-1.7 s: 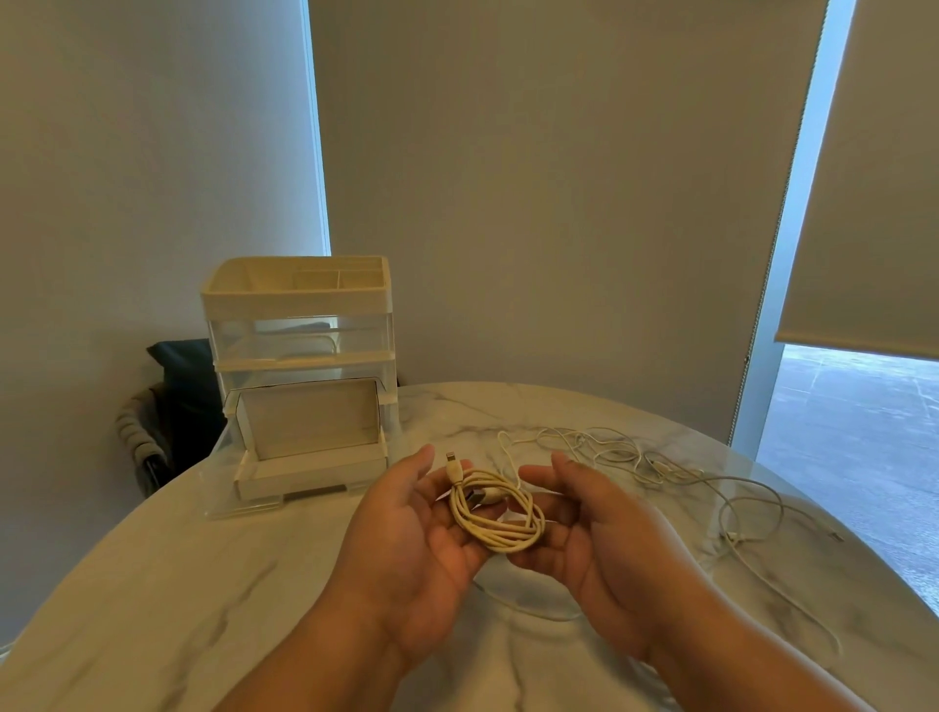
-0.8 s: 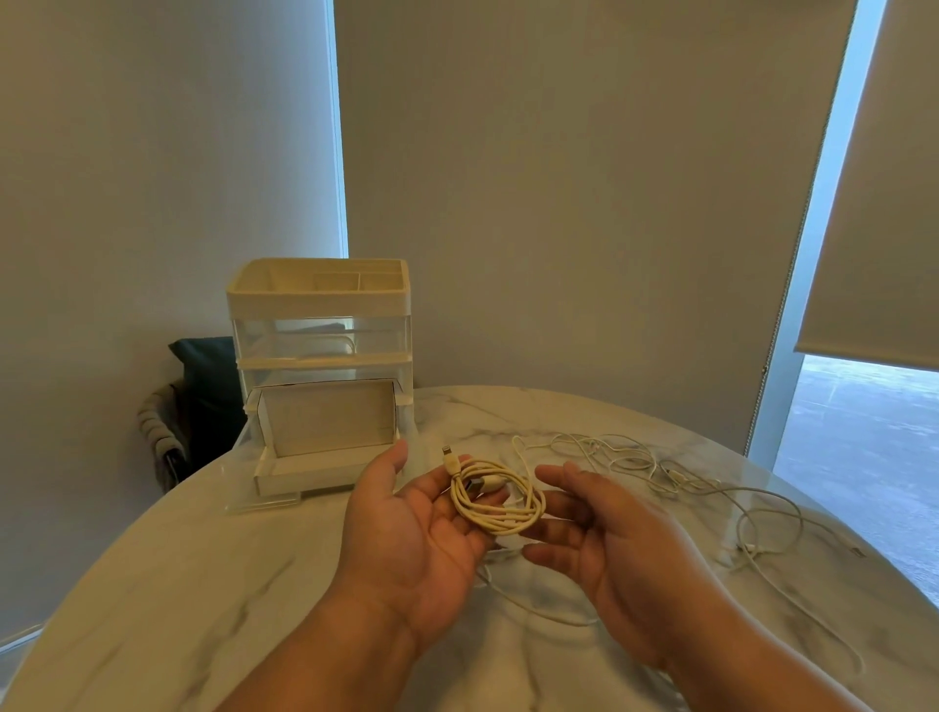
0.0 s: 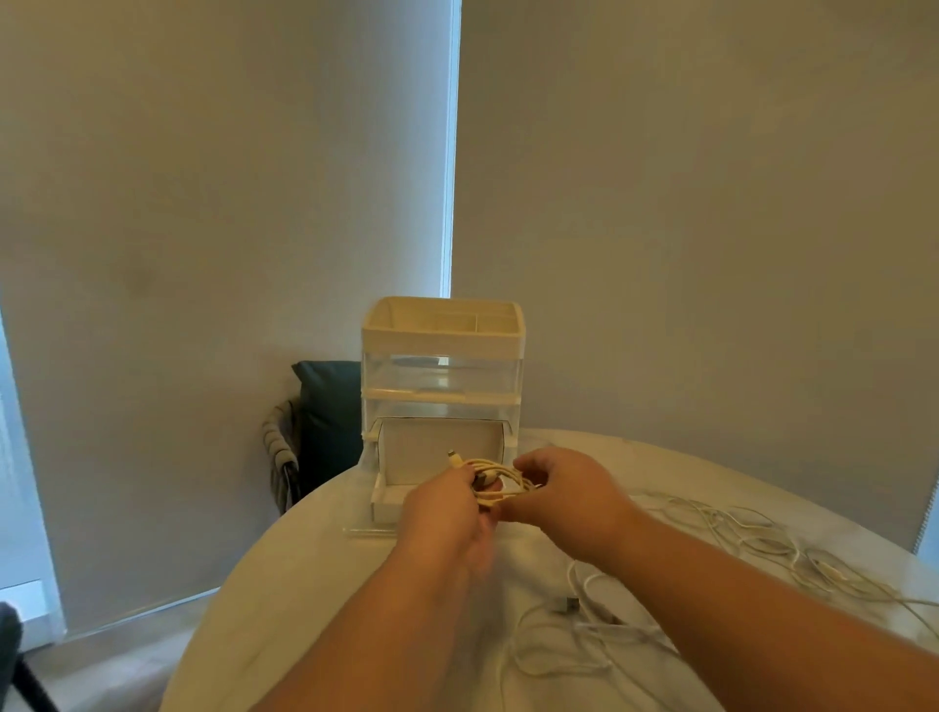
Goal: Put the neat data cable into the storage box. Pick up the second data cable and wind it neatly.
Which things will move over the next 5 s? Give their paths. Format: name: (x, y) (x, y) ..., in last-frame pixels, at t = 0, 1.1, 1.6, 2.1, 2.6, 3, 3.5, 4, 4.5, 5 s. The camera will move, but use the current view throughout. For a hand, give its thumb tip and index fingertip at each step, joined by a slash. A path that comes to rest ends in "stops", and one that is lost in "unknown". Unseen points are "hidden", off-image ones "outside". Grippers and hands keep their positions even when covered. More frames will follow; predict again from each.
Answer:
coiled cream data cable: (491, 479) (467, 480) (473, 483) (480, 487) (490, 493) stops
white USB data cable: (624, 628) (624, 628) (624, 628) (624, 628) (624, 628) (644, 632) (670, 542) (668, 485) (754, 485) (785, 602)
left hand: (473, 473)/(488, 474) (443, 477)/(436, 472) (434, 477)/(429, 471) (551, 474)/(557, 495) (558, 592)/(546, 578) (616, 621)/(601, 601) (629, 563)/(664, 564) (561, 466)/(561, 466) outside/(810, 654) (632, 504)/(615, 473)
right hand: (485, 510)/(506, 495) (490, 469)/(495, 490) (492, 459)/(508, 485) (643, 493)/(624, 498) (698, 587)/(684, 589) (654, 600)/(664, 633) (711, 543)/(705, 572) (776, 564)/(742, 560) (778, 509)/(779, 530) outside

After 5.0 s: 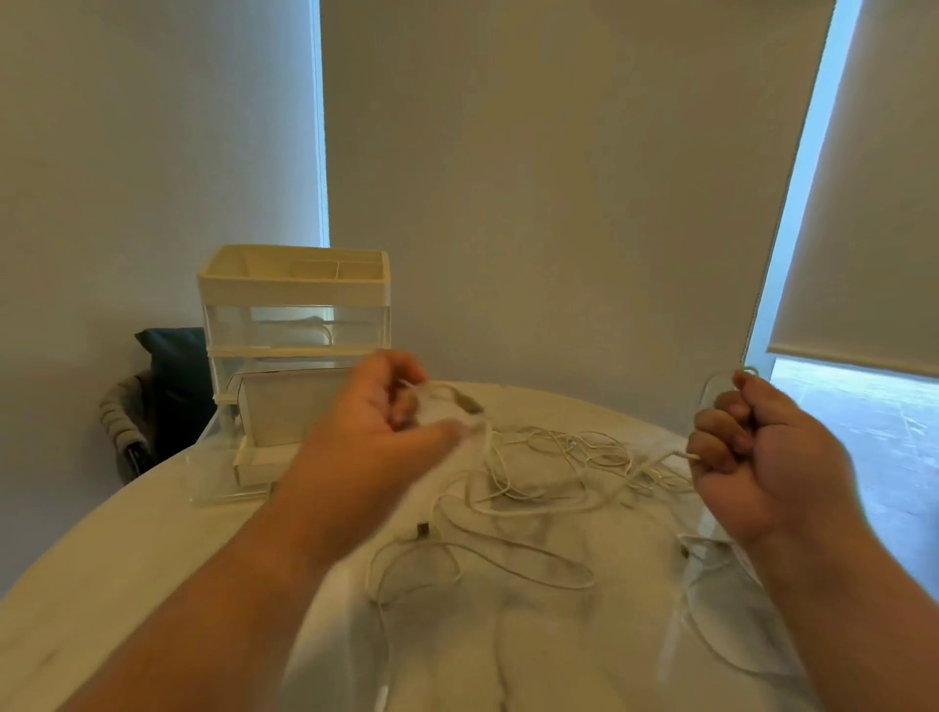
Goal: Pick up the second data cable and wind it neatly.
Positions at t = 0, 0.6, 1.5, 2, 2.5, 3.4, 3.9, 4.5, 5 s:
white USB data cable: (602, 496) (575, 479) (547, 511) (620, 418) (467, 486) (514, 406) (488, 492) (496, 484) (507, 510)
left hand: (455, 422)/(440, 395) (140, 362)/(194, 370) (429, 394)/(474, 404) (211, 331)/(266, 324) (235, 344)/(247, 375) (366, 420)/(329, 358) (477, 451)/(448, 422) (502, 476)/(522, 436) (502, 518)/(519, 569)
right hand: (735, 380)/(748, 382) (696, 380)/(671, 351) (612, 411)/(595, 402) (710, 396)/(677, 386) (596, 515)/(587, 494) (614, 428)/(576, 415) (504, 504)/(513, 405) (496, 494)/(485, 492) (506, 514)/(532, 489)

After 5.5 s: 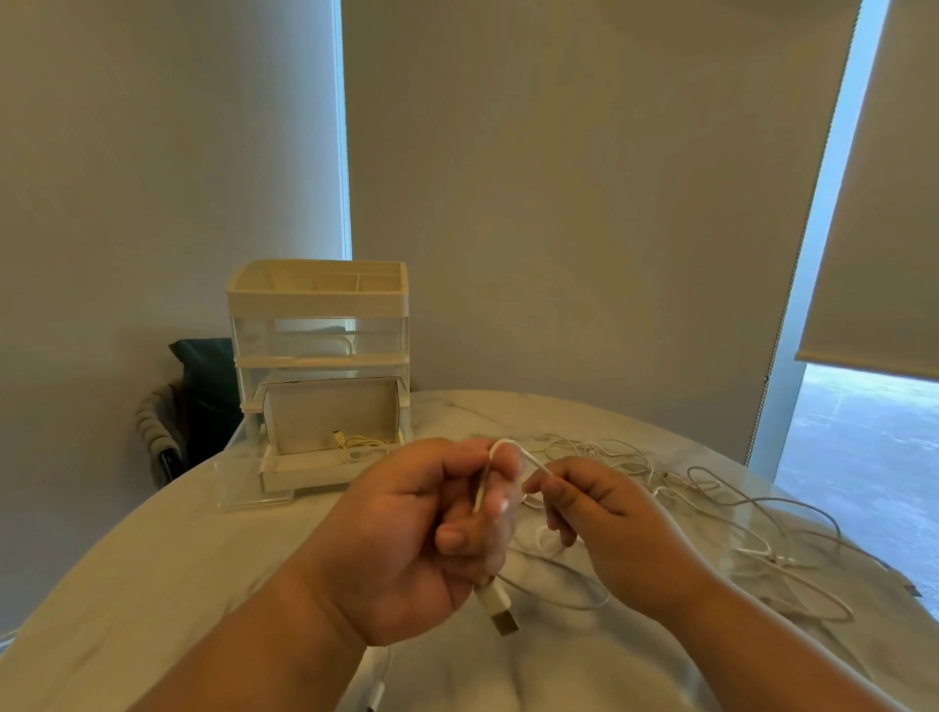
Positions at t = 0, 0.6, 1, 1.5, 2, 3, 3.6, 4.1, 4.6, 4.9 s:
white USB data cable: (514, 448) (534, 473) (542, 503) (543, 496) (545, 493) (523, 475) (513, 502) (515, 515) (515, 531) (526, 530)
left hand: (492, 452)/(517, 469) (532, 525)/(581, 543) (549, 578)/(567, 562) (523, 572)/(535, 564) (453, 589)/(522, 580) (424, 520)/(459, 527) (481, 521)/(525, 522) (489, 549)/(519, 477) (508, 576)/(548, 514) (484, 591)/(556, 597)
right hand: (541, 480)/(526, 498) (578, 444)/(579, 447) (573, 448)/(571, 440) (582, 449)/(594, 439) (591, 446)/(599, 437) (570, 459)/(581, 454) (511, 498)/(501, 493) (535, 486)/(520, 493) (527, 514)/(510, 510) (543, 519)/(535, 508)

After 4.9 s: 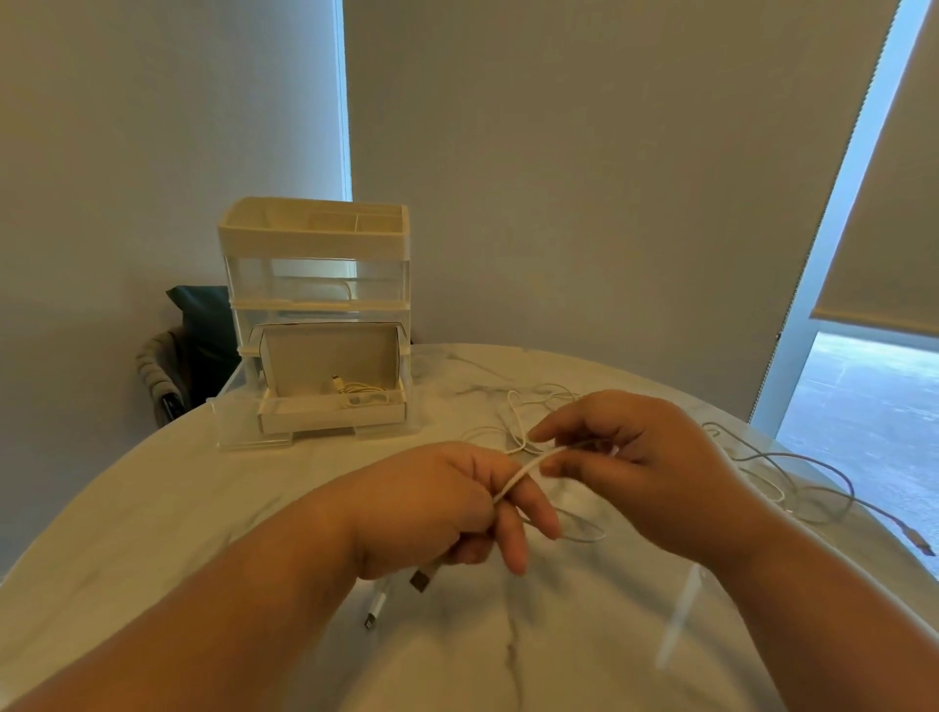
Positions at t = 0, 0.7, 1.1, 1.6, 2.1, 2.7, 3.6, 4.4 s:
white USB data cable: (525, 470) (458, 427) (427, 440) (459, 451) (524, 449) (524, 444) (533, 429) (497, 397)
left hand: (481, 527)/(553, 534) (388, 316)/(428, 291) (382, 349)/(404, 313) (445, 399)/(495, 375) (524, 455)/(514, 488) (517, 468)/(534, 507) (541, 454)/(534, 526) (436, 357)/(417, 400)
right hand: (543, 460)/(535, 447) (498, 477)/(481, 487) (481, 512)/(443, 489) (495, 482)/(508, 512) (539, 445)/(534, 454) (561, 422)/(552, 417) (563, 403)/(550, 396) (560, 451)/(575, 456)

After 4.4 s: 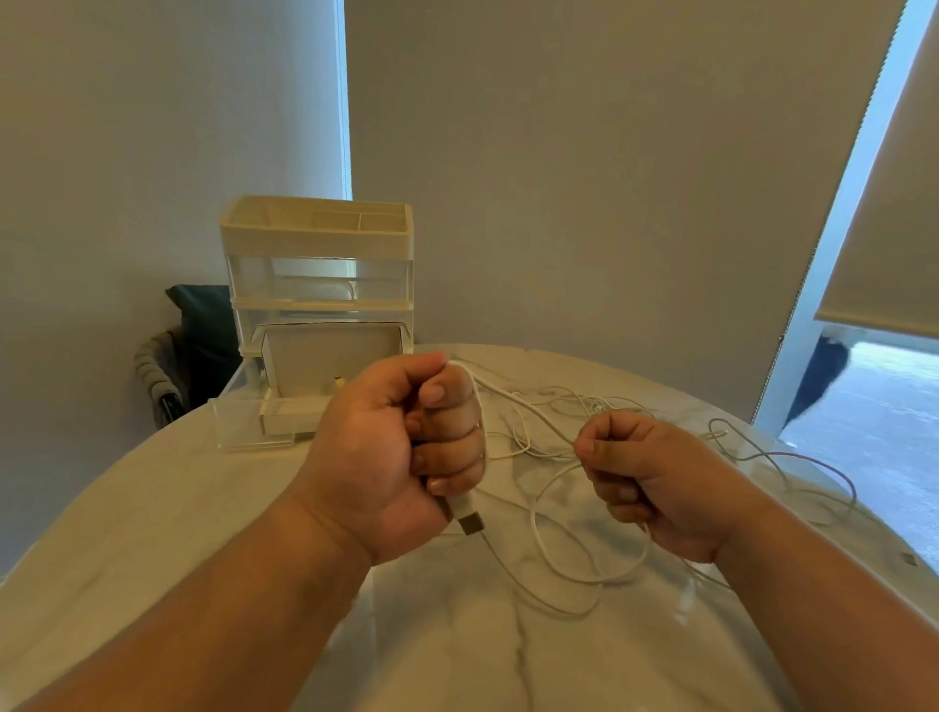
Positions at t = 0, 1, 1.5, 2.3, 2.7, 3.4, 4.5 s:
white USB data cable: (506, 399) (452, 440) (460, 452) (519, 453) (529, 452) (522, 453) (515, 480)
left hand: (446, 358)/(428, 403) (358, 330)/(376, 340) (459, 390)/(503, 374) (543, 454)/(534, 477) (528, 465)/(551, 489) (530, 464)/(522, 514) (543, 480)/(601, 506)
right hand: (568, 454)/(583, 458) (522, 483)/(515, 497) (513, 489)/(511, 499) (534, 452)/(526, 467) (557, 435)/(546, 446) (543, 444)/(539, 450) (557, 425)/(552, 439)

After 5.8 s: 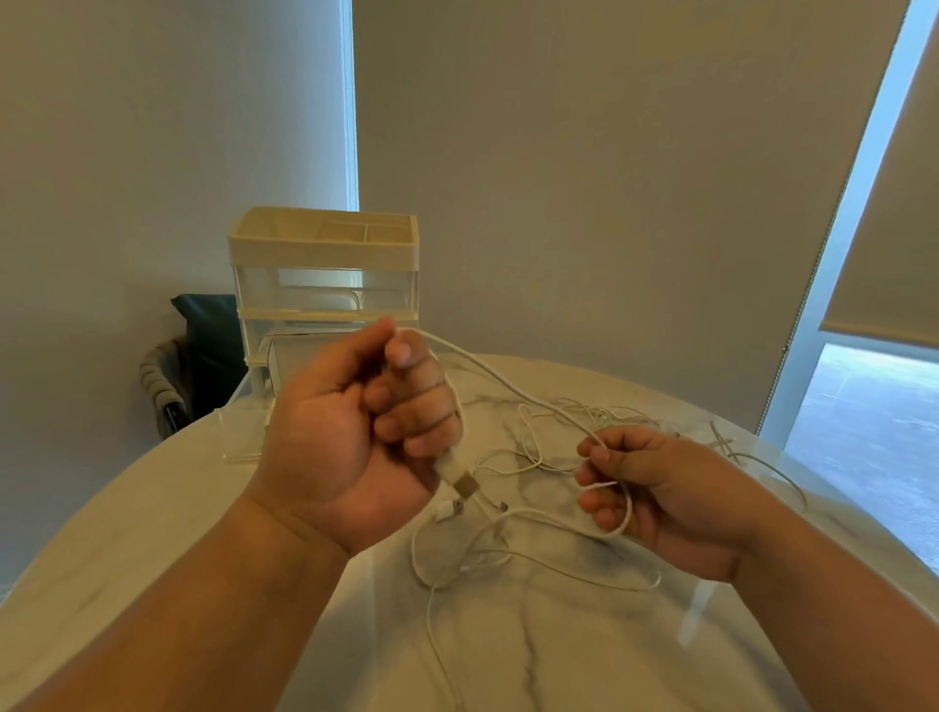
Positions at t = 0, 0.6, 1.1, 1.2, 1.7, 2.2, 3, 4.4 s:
white USB data cable: (467, 396) (469, 404) (507, 460) (509, 462) (489, 466) (417, 409) (533, 461) (513, 476)
left hand: (402, 321)/(400, 360) (421, 349)/(410, 389) (494, 399)/(470, 446) (495, 403)/(471, 450) (504, 414)/(534, 454) (409, 339)/(449, 337) (558, 460)/(540, 516) (527, 449)/(543, 512)
right hand: (586, 460)/(578, 457) (579, 448)/(572, 425) (507, 490)/(488, 472) (510, 496)/(505, 498) (509, 465)/(496, 486) (472, 542)/(444, 537) (549, 468)/(521, 479) (551, 448)/(535, 455)

